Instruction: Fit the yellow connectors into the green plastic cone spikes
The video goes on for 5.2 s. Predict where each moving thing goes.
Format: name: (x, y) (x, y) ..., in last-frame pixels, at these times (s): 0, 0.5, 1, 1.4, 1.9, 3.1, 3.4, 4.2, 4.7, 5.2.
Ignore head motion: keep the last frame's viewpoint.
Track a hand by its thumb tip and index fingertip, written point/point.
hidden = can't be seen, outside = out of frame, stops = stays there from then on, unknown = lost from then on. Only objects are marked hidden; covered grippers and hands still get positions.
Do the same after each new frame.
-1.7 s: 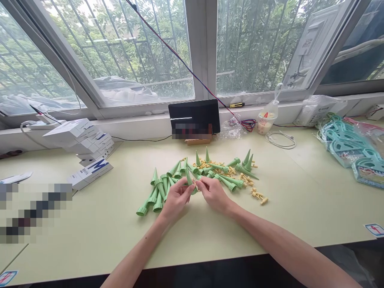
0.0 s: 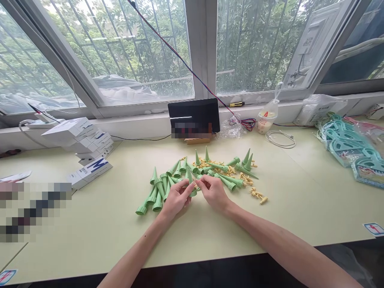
right hand: (196, 180)/(202, 190) (197, 181)/(204, 191) (194, 182)/(195, 188) (195, 182)/(203, 192) (194, 178)/(202, 192) (195, 180)/(203, 190) (194, 179)/(200, 188) (193, 190)/(197, 191) stops

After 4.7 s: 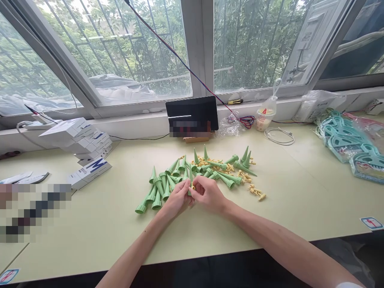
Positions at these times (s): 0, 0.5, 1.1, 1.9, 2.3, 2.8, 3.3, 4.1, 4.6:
green plastic cone spike: (191, 181) (191, 180) (191, 179) (192, 197) (191, 201) stops
yellow plastic connector: (194, 188) (193, 188) (193, 188) (200, 195) (199, 200) stops
left hand: (193, 180)/(193, 191) (193, 180)/(194, 191) (192, 180)/(194, 191) (198, 187)/(195, 186) (194, 194)/(195, 196) (195, 189)/(188, 202) (196, 190)/(188, 202) (194, 187)/(187, 200) (187, 181)/(189, 186)
right hand: (191, 190)/(196, 192) (192, 190)/(197, 193) (192, 190)/(197, 193) (204, 167)/(204, 174) (203, 169)/(205, 177) (200, 176)/(196, 175) (198, 181)/(188, 179) (195, 176)/(191, 181) (193, 183)/(187, 184)

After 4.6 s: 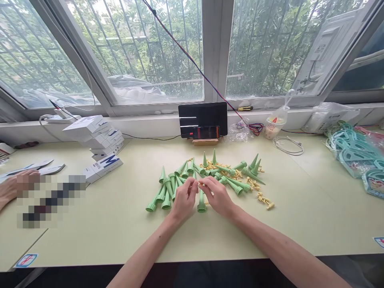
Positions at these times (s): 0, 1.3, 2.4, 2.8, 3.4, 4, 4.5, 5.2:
green plastic cone spike: (202, 202) (202, 202) (202, 202) (202, 202) (202, 202) (206, 205) (206, 200) (200, 189)
yellow plastic connector: (207, 202) (207, 202) (207, 202) (207, 202) (207, 202) (210, 204) (211, 195) (202, 184)
small yellow connector cap: (200, 183) (201, 184) (199, 185) (202, 184) (219, 180) (218, 177) (216, 179) (213, 181)
left hand: (197, 183)/(198, 188) (196, 182)/(196, 189) (196, 182)/(196, 190) (195, 181)/(195, 191) (206, 192)/(201, 204) (208, 194)/(204, 204) (208, 194)/(208, 193) (198, 182)/(201, 183)
right hand: (203, 185)/(197, 185) (203, 185)/(200, 186) (200, 187)/(199, 186) (203, 185)/(201, 185) (221, 182)/(217, 181) (219, 179)/(217, 179) (217, 181)/(215, 181) (214, 183)/(212, 186)

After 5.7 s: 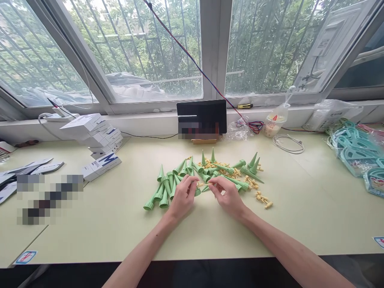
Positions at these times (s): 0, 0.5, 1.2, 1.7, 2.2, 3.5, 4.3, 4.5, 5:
small yellow connector cap: (208, 183) (206, 186) (205, 189) (205, 189) (206, 190) hidden (206, 191) stops
left hand: (196, 182)/(200, 183) (198, 184)/(202, 185) (200, 186)/(204, 188) (201, 188)/(204, 189) stops
right hand: (210, 185)/(208, 185) (208, 187)/(206, 187) (206, 190)/(203, 190) (206, 190)/(204, 191) (206, 190)/(204, 192) (206, 189)/(210, 199) (205, 192)/(203, 194) stops

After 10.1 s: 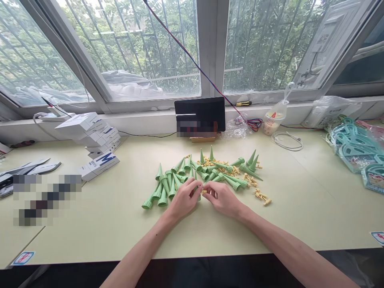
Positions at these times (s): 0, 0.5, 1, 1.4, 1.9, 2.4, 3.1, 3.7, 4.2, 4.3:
green plastic cone spike: (198, 194) (198, 195) (198, 195) (198, 195) (199, 195) (198, 195) (198, 195) (197, 194) (197, 187) (197, 186)
left hand: (201, 187)/(203, 190) (201, 187)/(202, 191) (202, 187)/(203, 191) (202, 187)/(203, 191) (201, 187)/(203, 192) (201, 186)/(202, 191) (201, 187)/(203, 192) (200, 186)/(202, 191) (200, 184)/(196, 171) (201, 184)/(199, 177)
right hand: (204, 193)/(203, 195) (204, 191)/(206, 199) (205, 193)/(206, 198) (204, 192)/(211, 200) (204, 191)/(213, 199) (204, 192)/(204, 196) (205, 191)/(210, 199) (203, 192)/(204, 195) (204, 190)/(204, 192) (204, 190)/(204, 192)

